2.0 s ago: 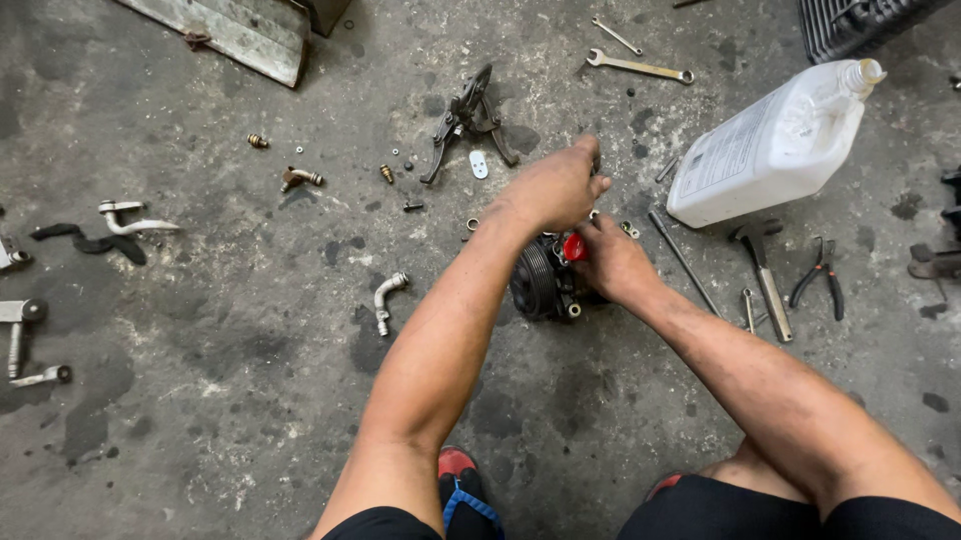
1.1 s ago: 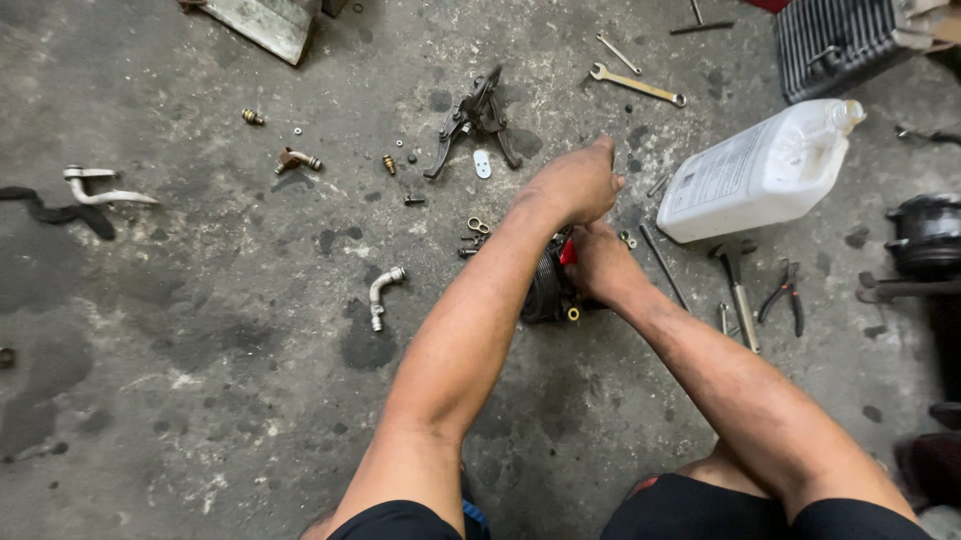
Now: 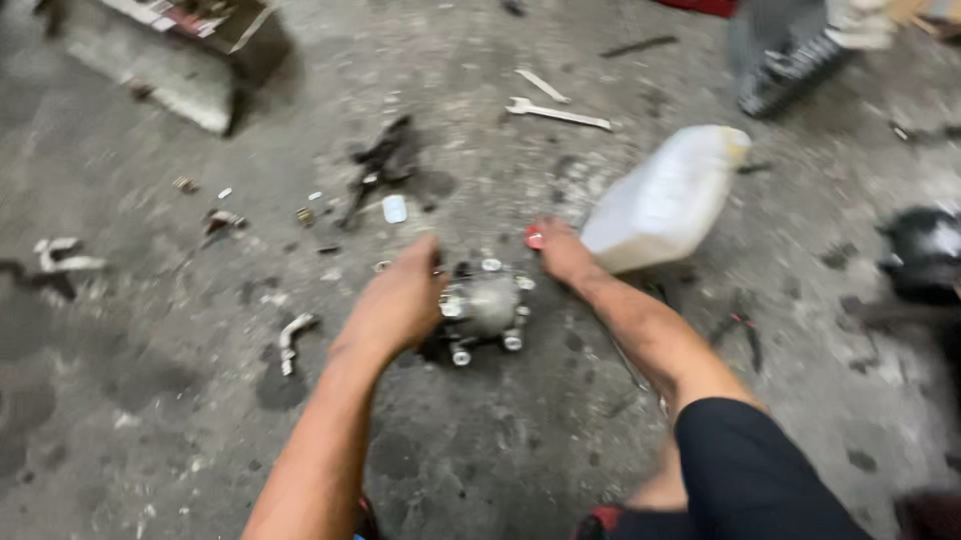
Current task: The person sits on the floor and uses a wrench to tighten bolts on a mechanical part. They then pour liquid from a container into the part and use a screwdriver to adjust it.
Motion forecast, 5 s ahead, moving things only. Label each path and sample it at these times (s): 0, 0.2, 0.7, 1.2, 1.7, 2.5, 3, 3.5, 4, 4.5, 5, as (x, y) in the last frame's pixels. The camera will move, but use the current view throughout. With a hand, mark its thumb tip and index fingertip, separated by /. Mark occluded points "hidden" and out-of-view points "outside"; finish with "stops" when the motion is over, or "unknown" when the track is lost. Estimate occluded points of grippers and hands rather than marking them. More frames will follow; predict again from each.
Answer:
red bottle cap: (535, 237) (514, 230) (514, 230) (514, 230) (528, 233) (568, 243) (576, 261) (584, 262) (586, 260) (559, 223) (550, 224)
white plastic jug: (664, 202) (664, 202) (664, 202) (641, 169) (644, 192) (655, 293) (662, 299) (680, 296) (684, 297) (667, 229) (657, 170)
screwdriver with red and black handle: (444, 272) (405, 285) (308, 272) (375, 315) stops
left hand: (444, 280)/(433, 265) (419, 289)/(401, 272) (306, 283)/(272, 267) (447, 258)/(441, 236) (535, 228)/(536, 220) (573, 265)/(569, 218) (580, 287)/(583, 239) (590, 286)/(594, 239) (591, 286)/(594, 237) (567, 252)/(560, 200) (554, 252)/(546, 194)
right hand: (544, 249)/(535, 227) (550, 264)/(540, 240) (646, 231)/(649, 213) (640, 187)/(682, 156) (676, 211)/(680, 181) (655, 281)/(632, 258) (643, 288)/(614, 268) (645, 285)/(612, 263) (651, 284)/(623, 267) (707, 202)/(707, 170) (699, 152)/(713, 135)

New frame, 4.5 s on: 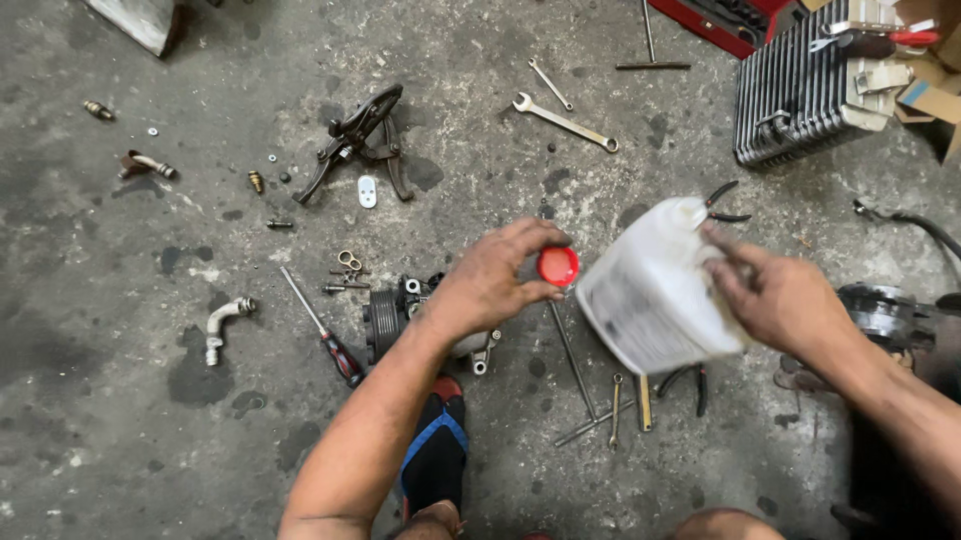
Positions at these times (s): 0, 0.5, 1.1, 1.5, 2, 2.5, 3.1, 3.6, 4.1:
red bottle cap: (559, 266) (547, 265) (541, 288) (507, 296) (494, 297) (479, 299) (462, 296) stops
white plastic jug: (661, 288) (661, 219) (647, 223) stops
screwdriver with red and black handle: (324, 332) (324, 332) (324, 332) (324, 332) (321, 347) (221, 383) (402, 339) (428, 326) (405, 343)
left hand: (562, 303)/(567, 243) (548, 300)/(553, 232) (538, 320)/(552, 253) (504, 326)/(523, 252) (351, 363)/(310, 359) (259, 390)/(218, 361) (404, 358)/(404, 306) (427, 354)/(430, 299) (399, 360)/(409, 315)
right hand: (713, 276)/(718, 239) (713, 216)/(729, 200) (588, 271)/(570, 264) (532, 285)/(515, 268) (513, 296)/(502, 272) (494, 300)/(485, 276) (475, 298)/(468, 273) stops

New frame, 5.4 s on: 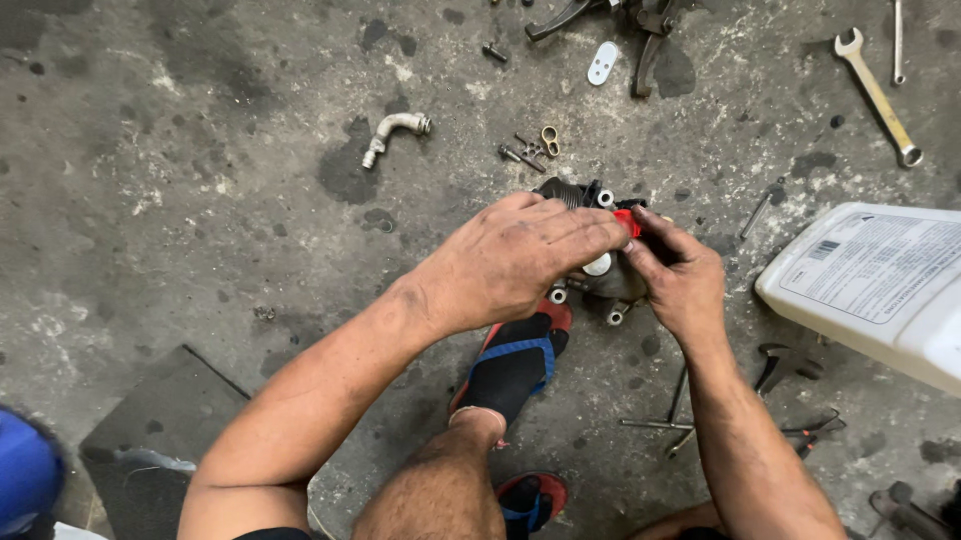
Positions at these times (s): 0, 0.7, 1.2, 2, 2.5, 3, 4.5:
red bottle cap: (626, 224) (647, 224) (638, 226) hidden hidden (677, 237) outside
screwdriver with red and black handle: (598, 264) (586, 261) (586, 259) (583, 254) (582, 252) (583, 254) (604, 251)
left hand: (556, 277)/(622, 225) (557, 269)/(617, 225) (563, 265)/(617, 230) (563, 264)/(615, 226) (567, 264)/(615, 225) (565, 264)/(606, 223) (567, 256)/(620, 219)
right hand: (628, 246)/(637, 213) (667, 239)/(671, 208) (638, 247)/(653, 215) (599, 259)/(604, 233) (585, 256)/(608, 216) (692, 254)/(682, 221) outside

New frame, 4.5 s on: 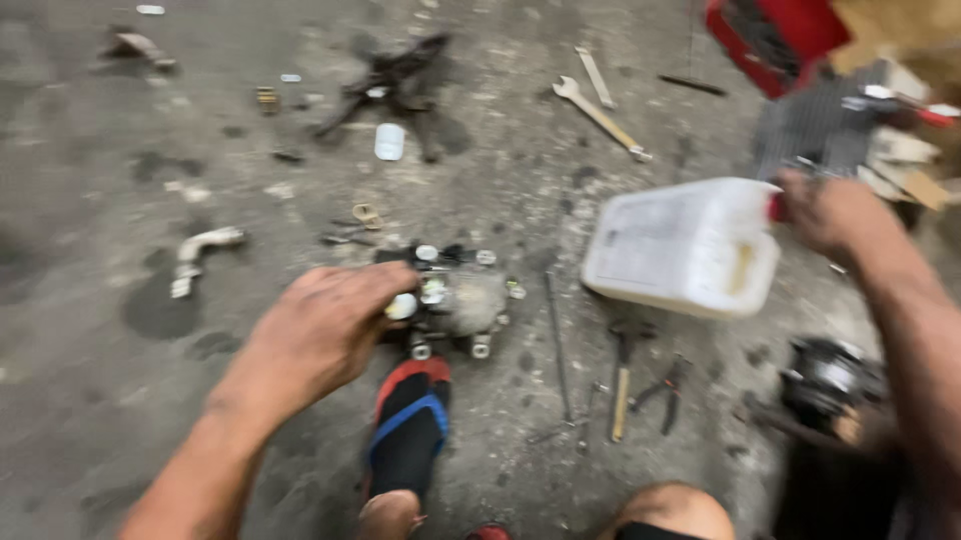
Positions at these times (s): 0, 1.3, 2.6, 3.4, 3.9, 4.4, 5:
screwdriver with red and black handle: (401, 306) (384, 278) (327, 380) (327, 380) (324, 389) (430, 475) (554, 314)
left hand: (387, 317)/(415, 273) (392, 303)/(375, 225) (367, 298)/(355, 284) (365, 294)/(349, 293) (371, 290)/(361, 274) (366, 311)/(360, 284) (379, 329)/(379, 274)
right hand: (791, 192)/(815, 196) (572, 284)/(580, 269) (509, 291)/(528, 270) (510, 295)/(526, 274) (350, 429)/(320, 398) (481, 485)/(469, 447) (594, 336)/(621, 312)

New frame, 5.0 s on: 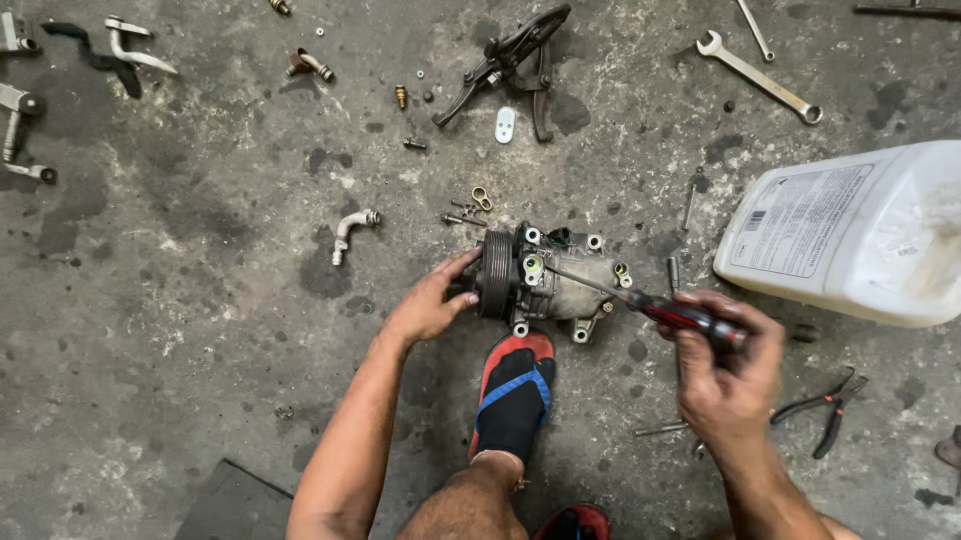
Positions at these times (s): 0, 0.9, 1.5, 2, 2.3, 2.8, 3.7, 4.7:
screwdriver with red and black handle: (643, 303) (574, 285) (570, 288) (570, 283) (573, 282) (579, 280) stops
left hand: (473, 299)/(476, 247) (467, 287)/(463, 300) (470, 261)/(458, 286) (462, 293)/(463, 269) (473, 250)/(475, 231) (473, 297)/(464, 292) (475, 249)/(473, 244) (481, 275)/(478, 263)
right hand: (685, 332)/(723, 309) (578, 312)/(598, 269) (577, 311)/(593, 273) (580, 308)/(597, 269) (580, 309)/(594, 273) (589, 302)/(602, 266) stops

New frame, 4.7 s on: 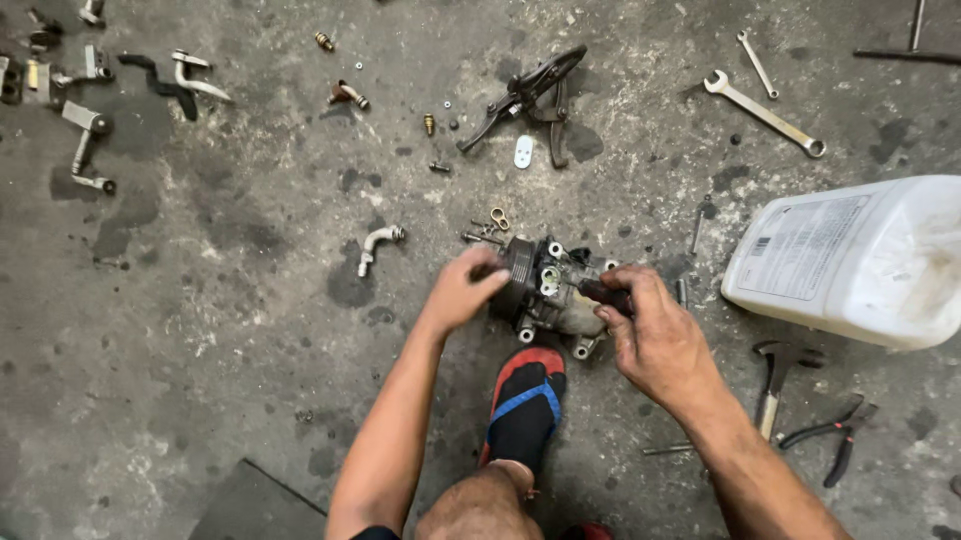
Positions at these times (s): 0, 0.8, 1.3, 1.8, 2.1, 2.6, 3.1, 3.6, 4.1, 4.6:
screwdriver with red and black handle: (598, 291) (592, 287) (592, 288) (596, 284) (664, 298) (705, 387) (663, 315) stops
metal compressor with black pulley: (562, 295) (557, 295) (555, 290) (556, 285) (558, 282) (557, 289) (542, 281) (539, 289) (543, 295) (533, 288)
left hand: (499, 284)/(496, 272) (492, 285)/(488, 278) (499, 256)/(497, 243) (486, 266)/(484, 253) (495, 239)/(496, 233) (505, 233)/(507, 226) (472, 268)/(468, 257) (477, 254)/(480, 238) (469, 314)/(461, 286) (478, 327)/(454, 251)
right hand: (603, 311)/(615, 279) (602, 304)/(614, 274) (596, 308)/(607, 277) (602, 301)/(616, 269) (689, 324)/(713, 288) (709, 359)/(743, 339) (575, 296)/(609, 258) (572, 297)/(600, 255) (573, 294)/(590, 250) (564, 291)/(587, 250)

